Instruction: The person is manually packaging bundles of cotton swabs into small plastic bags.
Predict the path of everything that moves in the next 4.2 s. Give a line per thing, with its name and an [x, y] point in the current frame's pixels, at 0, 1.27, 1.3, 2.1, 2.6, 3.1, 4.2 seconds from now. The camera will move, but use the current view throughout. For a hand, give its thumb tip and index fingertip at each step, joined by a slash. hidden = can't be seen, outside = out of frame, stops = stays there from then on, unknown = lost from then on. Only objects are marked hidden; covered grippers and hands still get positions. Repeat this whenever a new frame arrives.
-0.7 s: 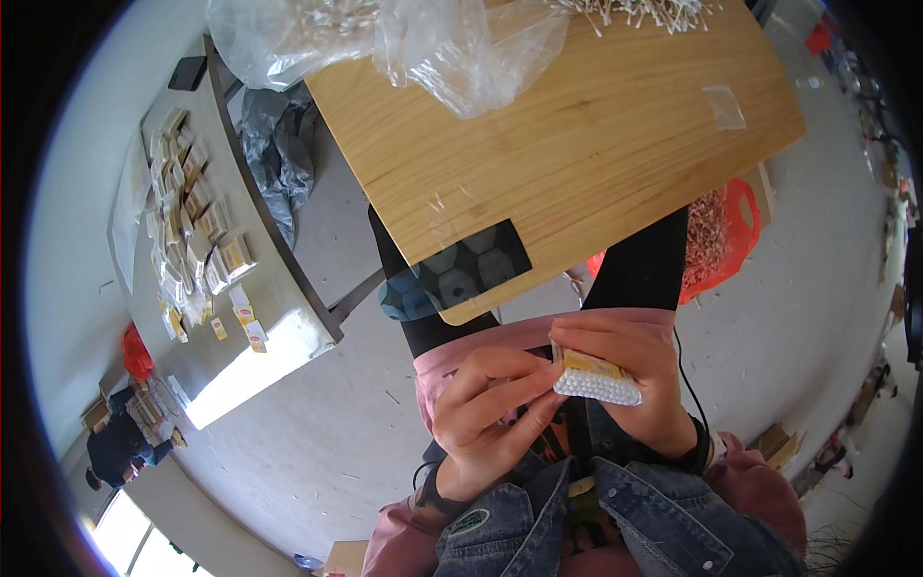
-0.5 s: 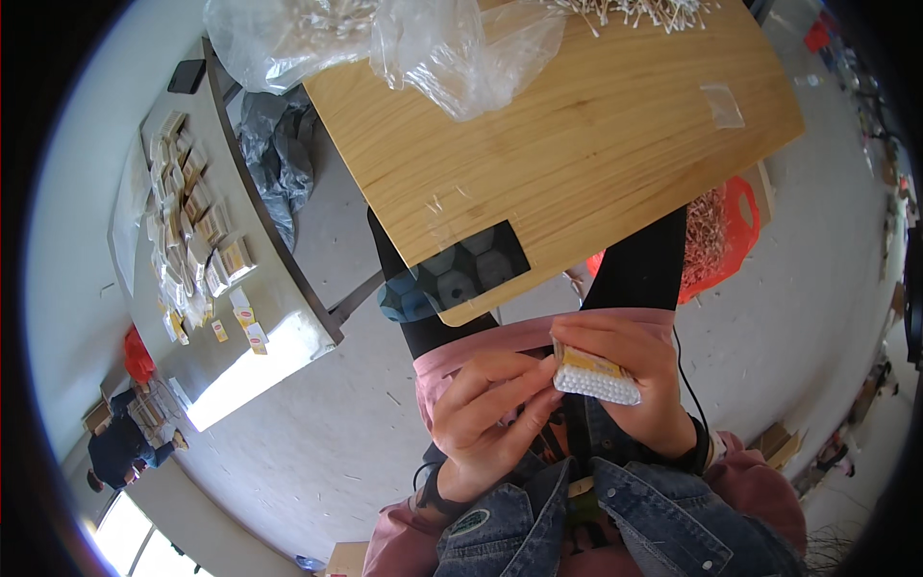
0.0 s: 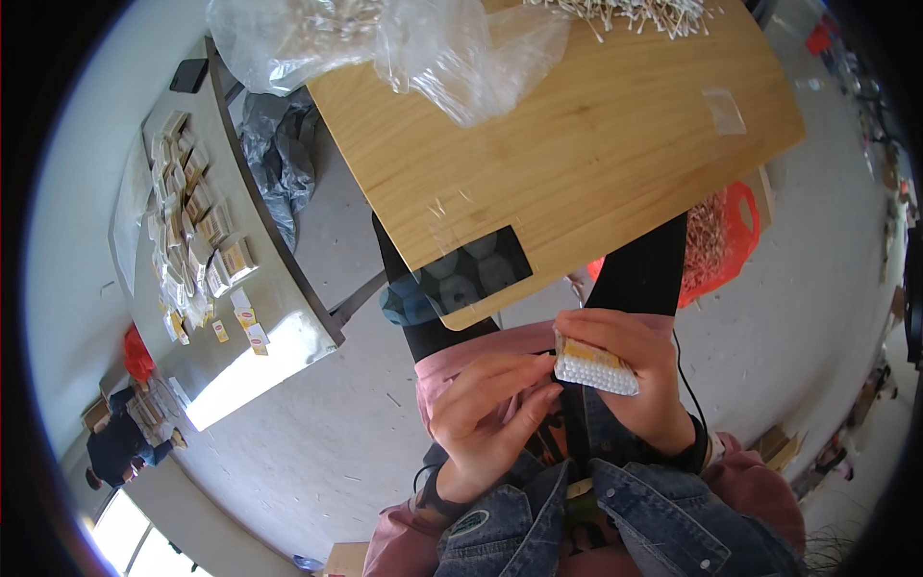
small clear bag of cotton swabs: [594, 366] [563, 222] [562, 223] [552, 218] [554, 218] [552, 218] [585, 241]
left hand: [557, 393]/[542, 359] [550, 256]/[549, 232] [551, 256]/[550, 235] [537, 256]/[537, 226] [537, 246]/[542, 219] [536, 252]/[537, 230] [553, 246]/[550, 228]
right hand: [566, 369]/[568, 320] [600, 237]/[592, 220] [597, 237]/[589, 220] [579, 234]/[571, 217] [580, 224]/[572, 209] [580, 227]/[573, 214] [583, 239]/[585, 225]

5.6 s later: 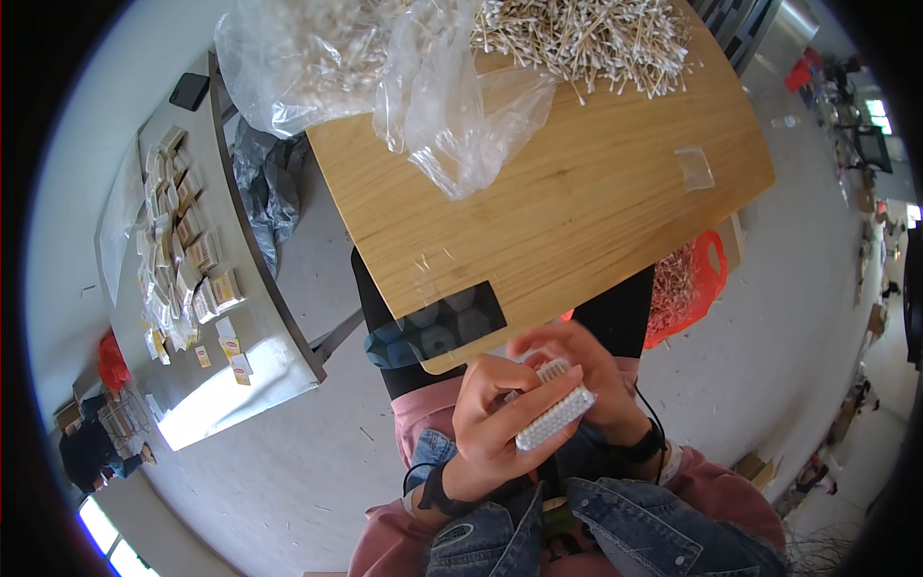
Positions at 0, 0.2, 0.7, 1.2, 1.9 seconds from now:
right hand: [546, 388]/[528, 348] [584, 394]/[599, 352] [578, 410]/[592, 391] stops

